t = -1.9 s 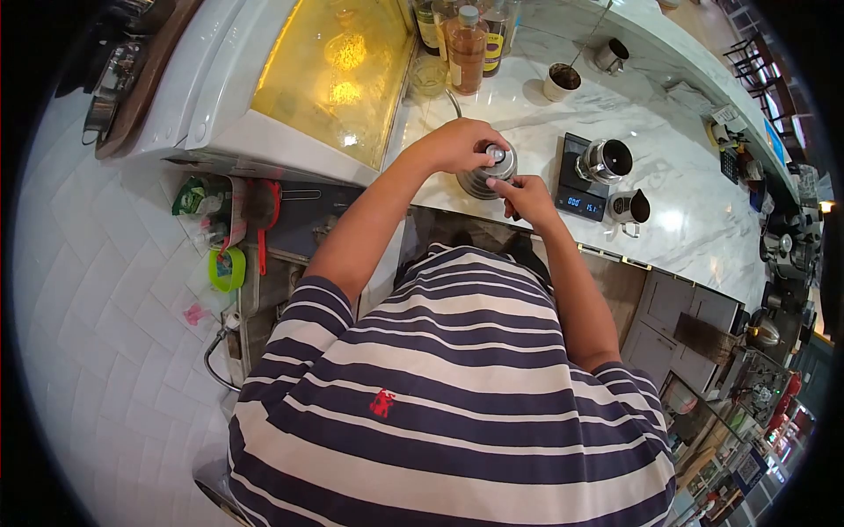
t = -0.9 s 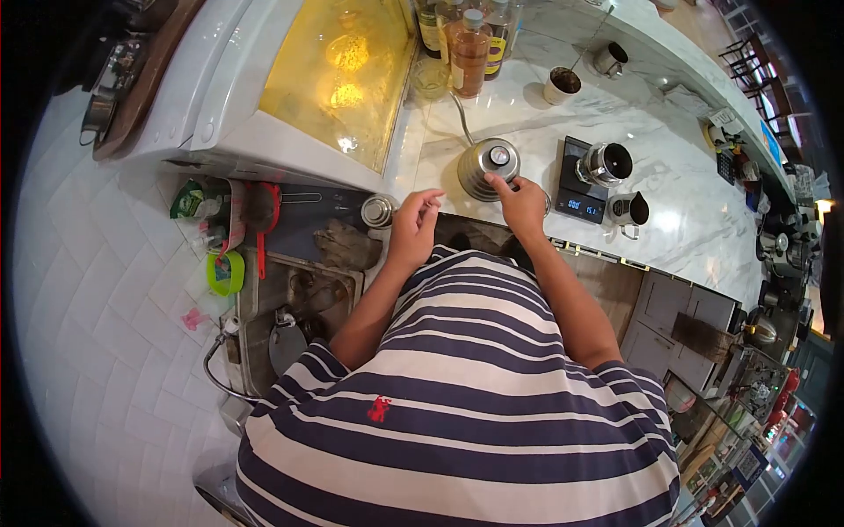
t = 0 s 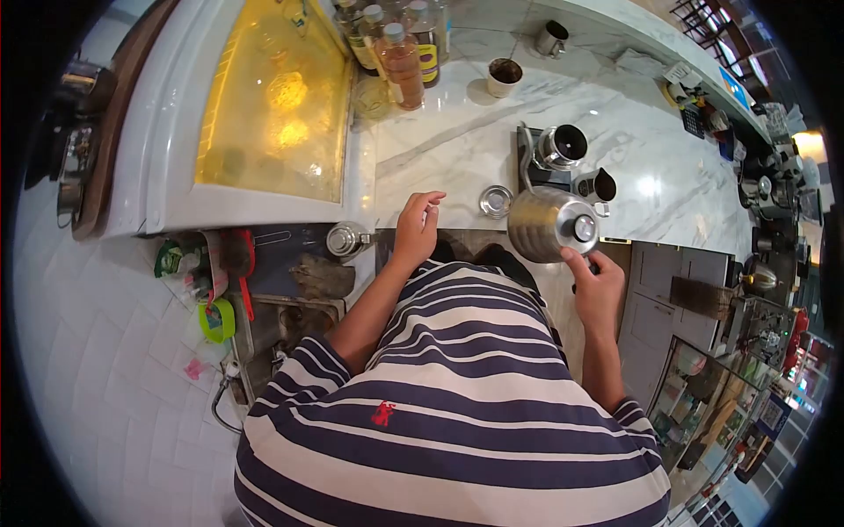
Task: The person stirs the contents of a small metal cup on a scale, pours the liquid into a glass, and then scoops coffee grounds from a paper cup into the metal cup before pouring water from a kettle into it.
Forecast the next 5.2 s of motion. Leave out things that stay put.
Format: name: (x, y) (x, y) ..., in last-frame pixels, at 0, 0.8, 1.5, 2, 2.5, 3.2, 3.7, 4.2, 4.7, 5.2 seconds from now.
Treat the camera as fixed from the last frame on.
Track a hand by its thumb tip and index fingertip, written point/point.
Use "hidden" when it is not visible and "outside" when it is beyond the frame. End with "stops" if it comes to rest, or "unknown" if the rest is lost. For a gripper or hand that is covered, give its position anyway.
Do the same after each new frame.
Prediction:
stainless steel gooseneck kettle: (551, 225) (633, 227) (624, 225) (624, 229) (626, 233) (622, 235) (622, 233) (626, 233) (638, 234) (637, 232)
left hand: (435, 209)/(441, 196) (454, 171)/(448, 154) stops
right hand: (563, 249)/(578, 275) (642, 245)/(657, 267) (631, 244)/(650, 272) (630, 248)/(649, 276) (632, 253)/(649, 281) (628, 252)/(645, 283) (629, 249)/(642, 278) (633, 249)/(648, 279) (645, 253)/(660, 281) (645, 251)/(662, 277)

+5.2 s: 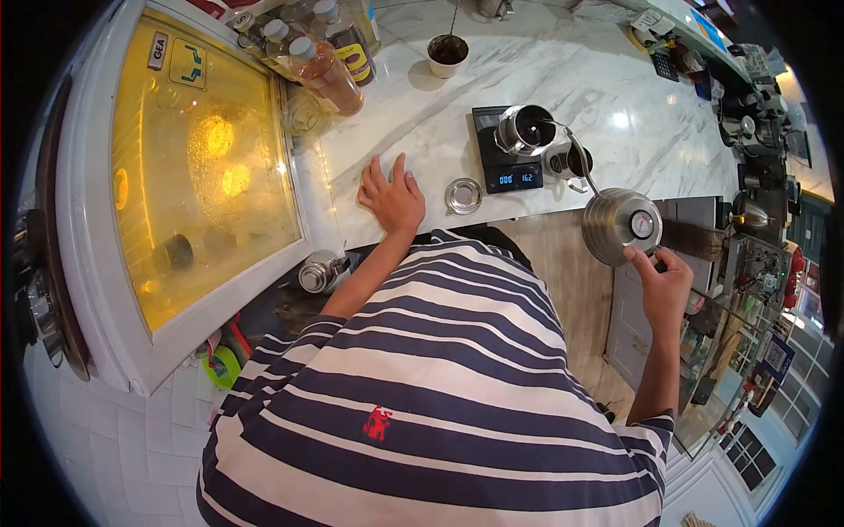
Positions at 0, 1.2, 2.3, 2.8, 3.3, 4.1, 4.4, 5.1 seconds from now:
stainless steel gooseneck kettle: (621, 227) (596, 229) (577, 229) (577, 230) (581, 226) (584, 226) (588, 227) (605, 225)
right hand: (630, 249)/(650, 274) (611, 247)/(625, 273) (602, 252)/(603, 271) (594, 250)/(602, 274) (595, 244)/(604, 271) (594, 242)/(602, 266) (596, 244)/(608, 269) (612, 241)/(633, 265)

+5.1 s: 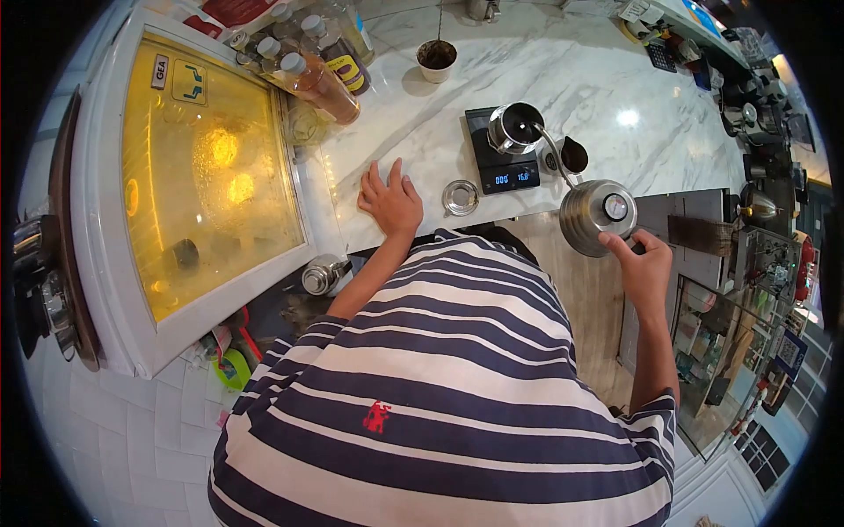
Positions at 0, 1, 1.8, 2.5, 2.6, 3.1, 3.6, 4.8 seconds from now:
stainless steel gooseneck kettle: (597, 217) (607, 230) (611, 232) (606, 228) (608, 228) (598, 230) (602, 225) (592, 224)
right hand: (604, 234)/(629, 258) (617, 248)/(642, 276) (621, 251)/(642, 277) (616, 247)/(639, 273) (617, 248)/(640, 274) (610, 249)/(630, 275) (613, 244)/(630, 270) (600, 240)/(626, 267)

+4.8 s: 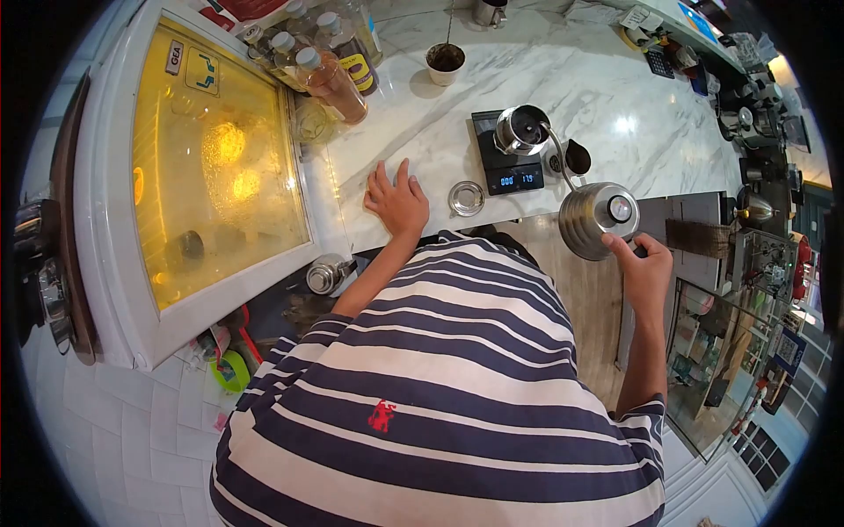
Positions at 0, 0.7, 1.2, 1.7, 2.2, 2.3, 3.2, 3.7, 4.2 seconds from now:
stainless steel gooseneck kettle: (599, 221) (596, 222) (595, 223) (598, 224) (594, 223) (592, 224) (598, 203) (624, 201) (624, 188)
left hand: (412, 179)/(405, 161) (412, 180)/(405, 161) (412, 179)/(405, 161) (412, 179)/(405, 161) (412, 180)/(405, 162) (412, 180)/(405, 162) (557, 174)/(551, 157) (635, 197)/(628, 170) (618, 196)/(597, 163)
right hand: (607, 237)/(631, 263) (605, 237)/(630, 263) (605, 237)/(630, 264) (607, 237)/(632, 264) (608, 237)/(625, 262) (608, 238)/(622, 262) (642, 220)/(624, 225) (648, 209)/(634, 217) (653, 198)/(640, 207)

